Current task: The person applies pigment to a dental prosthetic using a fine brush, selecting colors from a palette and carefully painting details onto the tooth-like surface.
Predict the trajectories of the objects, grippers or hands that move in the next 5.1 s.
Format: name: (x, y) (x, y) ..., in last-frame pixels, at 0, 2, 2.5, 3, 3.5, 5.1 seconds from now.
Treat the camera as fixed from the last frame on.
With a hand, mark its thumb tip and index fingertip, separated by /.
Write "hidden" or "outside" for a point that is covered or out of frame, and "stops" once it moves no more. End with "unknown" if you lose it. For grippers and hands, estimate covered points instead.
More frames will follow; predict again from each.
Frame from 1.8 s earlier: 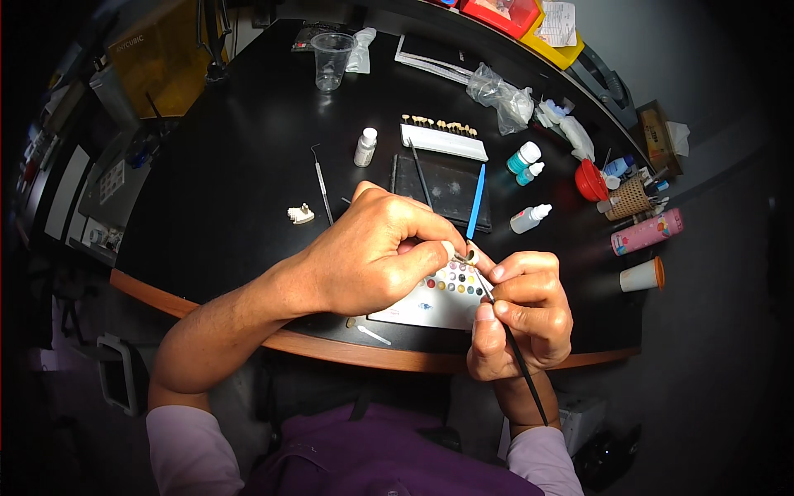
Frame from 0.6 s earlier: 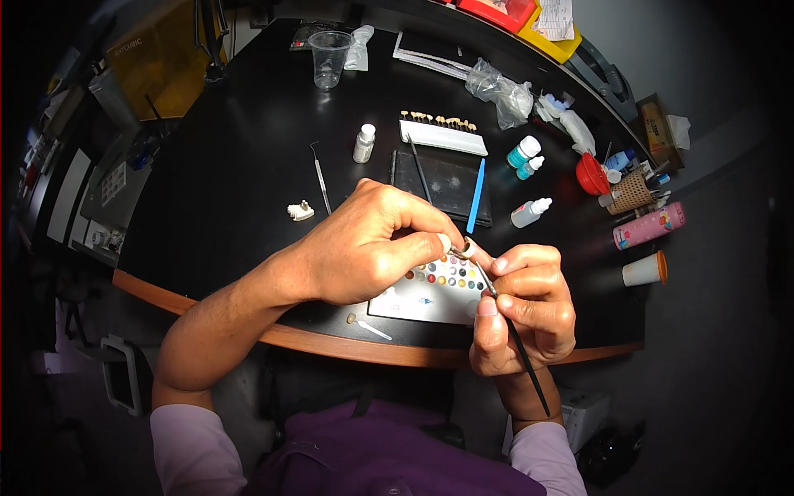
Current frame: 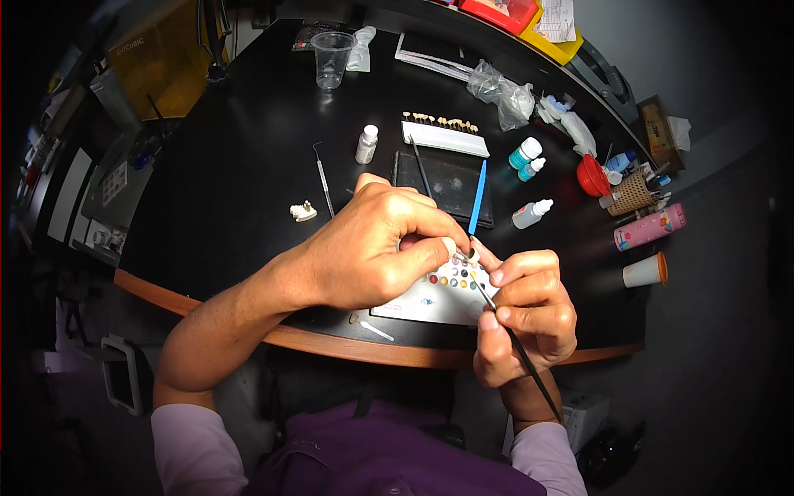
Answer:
fine black-handled paintbrush: (517, 345) (554, 336) (554, 331) (560, 330) (562, 327) (479, 351)
metal tweezers: (452, 253) (426, 244) (411, 242) (425, 237) (427, 230) (434, 202)
ivory dental crown: (471, 262) (471, 282) (469, 283) (475, 290) (474, 277) (466, 229)
left hand: (441, 254)/(462, 248) (442, 273)/(472, 257) (449, 277)/(469, 260) (434, 274)/(477, 254) (440, 260)/(475, 249) (422, 213)/(445, 195)
right hand: (478, 306)/(501, 309) (518, 315)/(527, 317) (517, 311)/(526, 312) (528, 311)/(537, 312) (523, 304)/(534, 307) (452, 327)/(459, 334)

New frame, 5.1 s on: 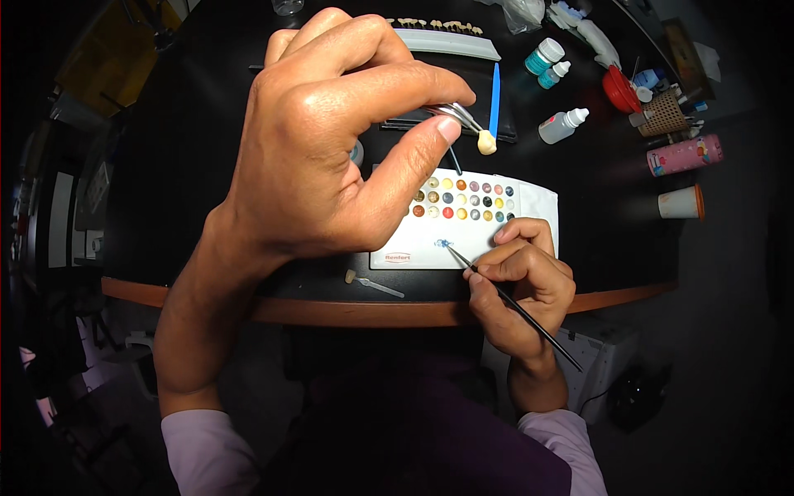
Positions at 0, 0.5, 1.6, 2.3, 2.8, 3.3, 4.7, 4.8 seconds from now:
fine black-handled paintbrush: (512, 304) (512, 304) (615, 278) (572, 305) (567, 307) (569, 312) stops
metal tweezers: (434, 108) (435, 108) (420, 152) (415, 162) stops
ivory dental crown: (486, 143) (488, 143) (460, 195) (463, 236) (463, 236) (466, 238) stops
left hand: (419, 126)/(449, 97) (423, 130)/(450, 95) (433, 190)/(457, 152) (422, 219)/(469, 187) (428, 227)/(469, 184) (429, 233)/(467, 183) (424, 226)/(464, 197) (425, 232)/(464, 194)
right hand: (476, 274)/(487, 283) (475, 274)/(486, 283) (562, 255)/(572, 236) (532, 277)/(553, 280) (520, 273)/(537, 279) (520, 275)/(537, 283) (522, 278)/(543, 287) (521, 279)/(542, 288)

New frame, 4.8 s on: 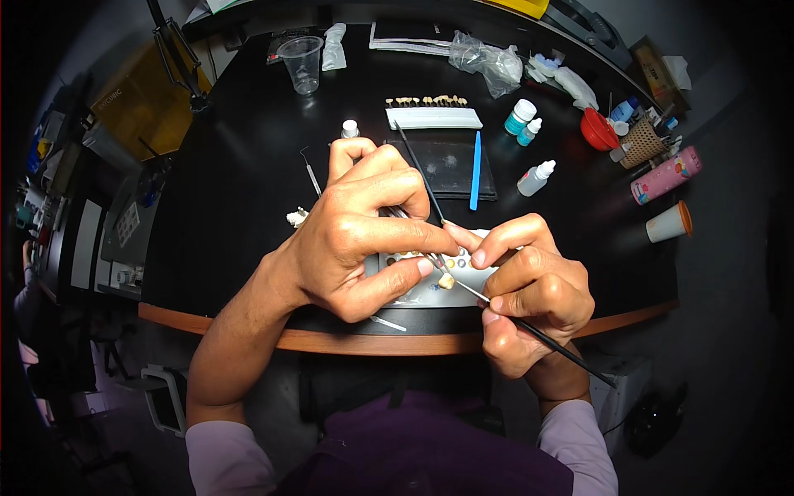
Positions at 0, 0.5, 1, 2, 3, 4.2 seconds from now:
right hand: (487, 305)/(501, 309) (488, 306)/(503, 311) (487, 305)/(503, 311) (491, 306)/(505, 309) (503, 312)/(517, 311) (503, 310)/(516, 309)

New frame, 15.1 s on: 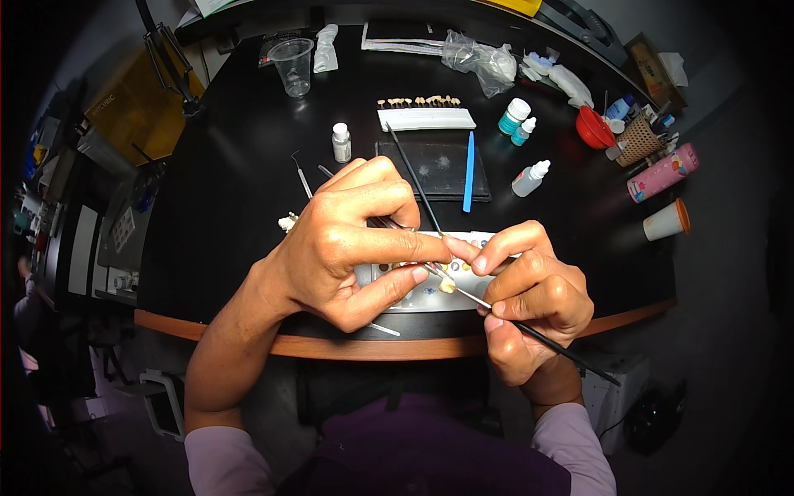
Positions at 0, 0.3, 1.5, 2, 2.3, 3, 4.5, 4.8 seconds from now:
fine black-handled paintbrush: (531, 332) (528, 331) (529, 330) (533, 333) (549, 321) (550, 282) (535, 265) (471, 309)
metal tweezers: (390, 223) (389, 224) (389, 224) (389, 224) (384, 214) (374, 186) (388, 189) (393, 194)
ivory dental crown: (448, 285) (446, 285) (446, 286) (445, 286) (448, 263) (417, 191) (442, 177) (448, 181)
left hand: (408, 271)/(458, 253) (409, 270)/(459, 252) (408, 269)/(456, 255) (406, 270)/(456, 254) (401, 255)/(435, 229) (385, 187)/(401, 170) (406, 190)/(426, 163) (411, 196)/(429, 164)
right hand: (490, 313)/(504, 312) (488, 310)/(502, 310) (488, 311)/(503, 312) (491, 315)/(506, 313) (508, 303)/(518, 300) (554, 287)/(514, 252) (511, 248)/(531, 239) (434, 278)/(448, 276)

